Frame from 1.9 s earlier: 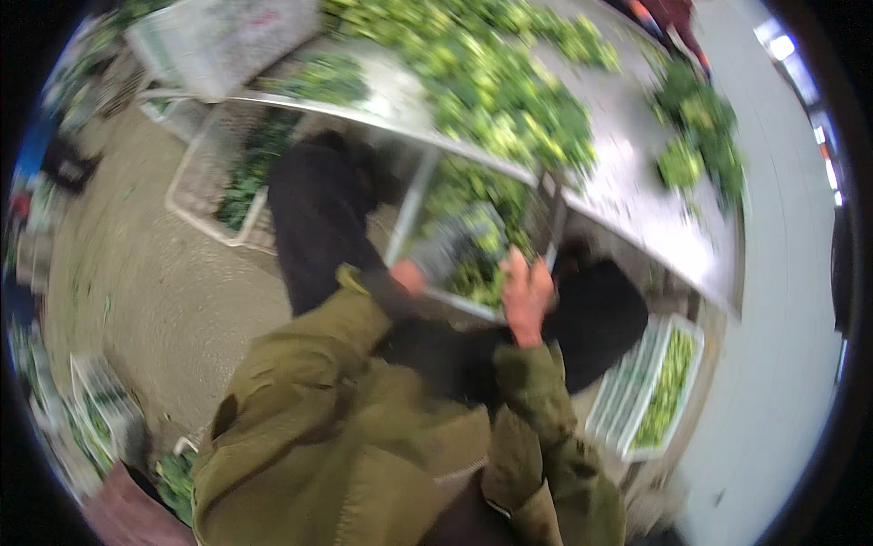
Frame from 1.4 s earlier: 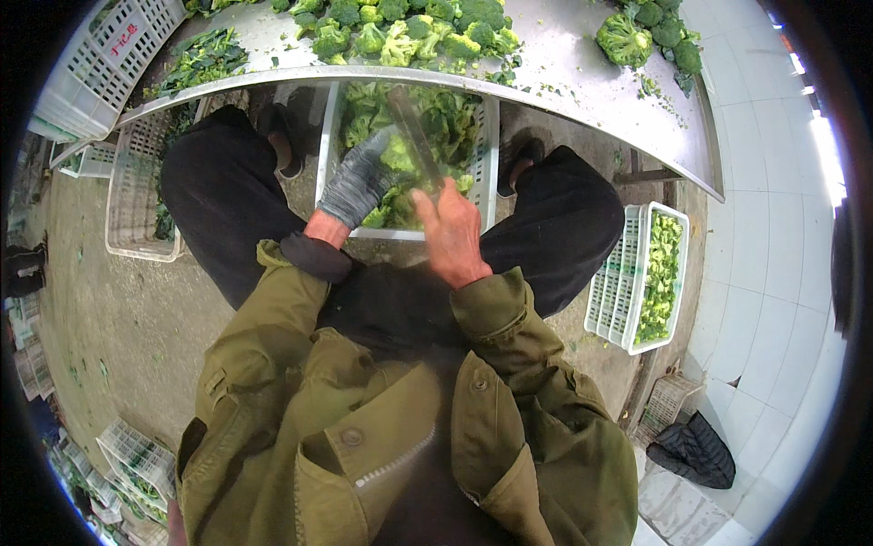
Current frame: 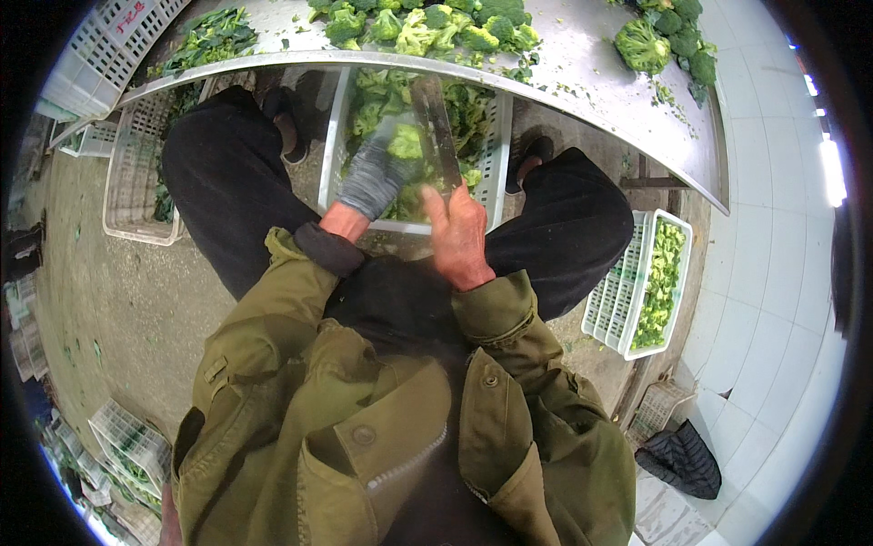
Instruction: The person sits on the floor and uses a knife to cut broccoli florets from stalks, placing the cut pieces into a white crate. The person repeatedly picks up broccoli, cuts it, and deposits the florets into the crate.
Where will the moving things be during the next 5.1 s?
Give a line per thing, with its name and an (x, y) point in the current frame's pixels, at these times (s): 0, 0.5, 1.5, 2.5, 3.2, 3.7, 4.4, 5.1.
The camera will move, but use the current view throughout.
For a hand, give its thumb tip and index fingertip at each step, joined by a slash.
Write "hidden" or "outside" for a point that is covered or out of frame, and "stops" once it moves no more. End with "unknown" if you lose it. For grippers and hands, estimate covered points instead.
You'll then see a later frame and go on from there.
broad-bladed knife: (438, 141) (439, 137) (442, 142) (479, 138) (504, 124) (478, 127) (450, 124) (412, 140)
broccoli piece: hidden hidden hidden (357, 4) (461, 155) (435, 157) (419, 147) (408, 167)
left hand: (384, 123)/(408, 120) (398, 127)/(416, 116) (410, 133)/(401, 112) (380, 18)/outside (452, 156)/(454, 138) (429, 169)/(434, 135) (395, 141)/(414, 126) (424, 166)/(423, 140)
right hand: (429, 190)/(437, 189) (426, 187)/(438, 190) (425, 188)/(434, 200) (450, 179)/(451, 193) (479, 165)/(477, 171) (446, 168)/(451, 174) (434, 185)/(445, 181) (415, 190)/(426, 191)

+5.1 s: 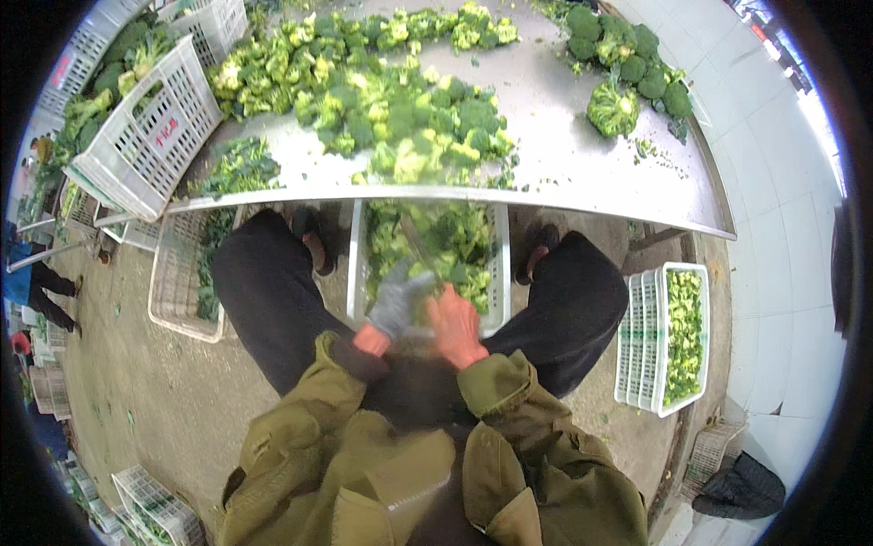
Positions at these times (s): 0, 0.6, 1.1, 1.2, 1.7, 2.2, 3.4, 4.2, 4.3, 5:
broad-bladed knife: (421, 254) (455, 254) (455, 255) (455, 254) (483, 225) (470, 234) (441, 247) (422, 264) (433, 264) (458, 259)
broccoli piece: hidden hidden (366, 146) (367, 146) (437, 236) (445, 269) (425, 262) (418, 281) (416, 276) hidden
left hand: (433, 277)/(430, 254) (399, 242)/(383, 212) (378, 168)/(379, 137) (379, 167)/(379, 136) (437, 249)/(435, 204) (435, 271)/(447, 248) (414, 266)/(422, 240) (420, 271)/(426, 249) (422, 270)/(423, 252) (418, 259)/(405, 230)
right hand: (429, 298)/(440, 298) (444, 294)/(449, 301) (442, 293)/(449, 302) (439, 293)/(450, 307) (450, 262)/(452, 275) (447, 275)/(453, 288) (442, 290)/(452, 288) (427, 302)/(438, 300) (426, 302)/(434, 307) (439, 295)/(448, 305)

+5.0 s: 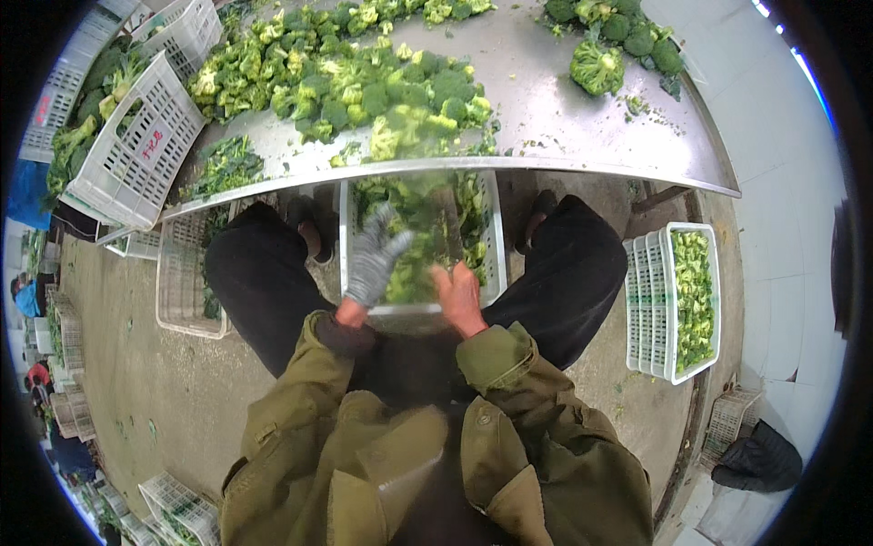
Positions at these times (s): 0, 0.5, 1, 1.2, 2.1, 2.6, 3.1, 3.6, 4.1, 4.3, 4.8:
broad-bladed knife: (449, 232) (440, 233) (454, 216) (474, 196) (452, 207) (415, 230) (434, 228) (442, 222) (427, 226) (425, 220) (417, 238)
large pale broccoli piece: (383, 141) (384, 138) (384, 148) (436, 209) (411, 232) (404, 233) (407, 239) (410, 232) (408, 243) (408, 243) (408, 257)
left hand: (405, 234)/(390, 208) (395, 149)/(370, 114) (394, 169)/(369, 122) (432, 227)/(427, 173) (403, 242)/(406, 219) (406, 242)/(408, 222) (406, 246)/(404, 227) (402, 248)/(401, 224) (402, 247)/(406, 225) (407, 246)/(409, 226) (405, 243)/(411, 236)
right hand: (432, 270)/(443, 279) (428, 269)/(440, 283) (430, 254)/(439, 265) (438, 232)/(443, 241) (437, 255)/(446, 253) (426, 268)/(438, 261) (427, 268)/(433, 275) (437, 263)/(445, 264) (430, 267)/(439, 265) (428, 269)/(438, 268) (419, 280)/(429, 275)

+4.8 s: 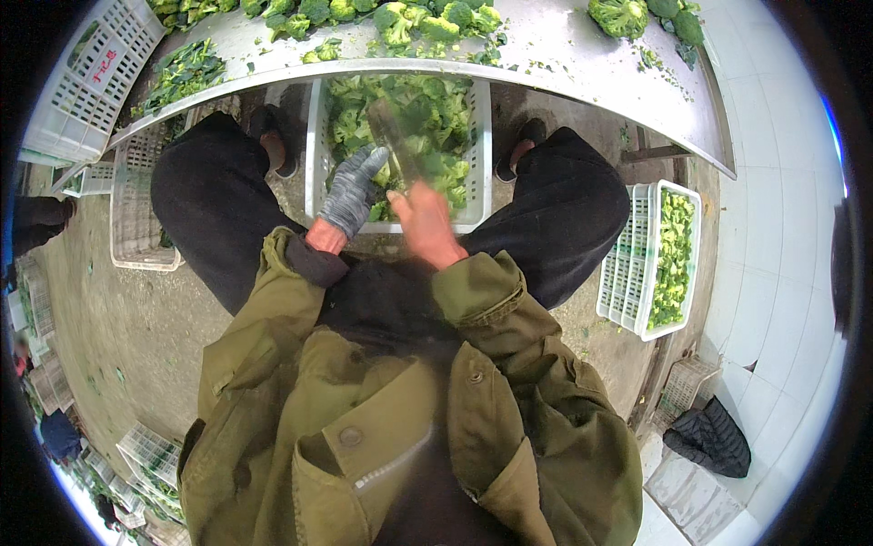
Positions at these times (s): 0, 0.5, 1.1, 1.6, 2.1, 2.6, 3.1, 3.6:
broad-bladed knife: (396, 150) (404, 154) (416, 148) (462, 146) (461, 150) (454, 149) (450, 149) (473, 131)
small broccoli piece: hidden hidden hidden hidden hidden hidden (344, 11) (399, 108)
left hand: (381, 155)/(388, 147) (379, 170)/(381, 148) (373, 171)/(375, 146) (373, 136)/(361, 122) (399, 139)/(390, 118) (400, 46)/(375, 6) (355, 30)/(348, 1) (390, 105)/(387, 59)
right hand: (394, 196)/(406, 192) (396, 196)/(406, 197) (408, 185)/(421, 188) (427, 168)/(430, 184) (425, 169)/(430, 185) (422, 170)/(428, 185) (418, 172)/(424, 184) (429, 164)/(425, 177)

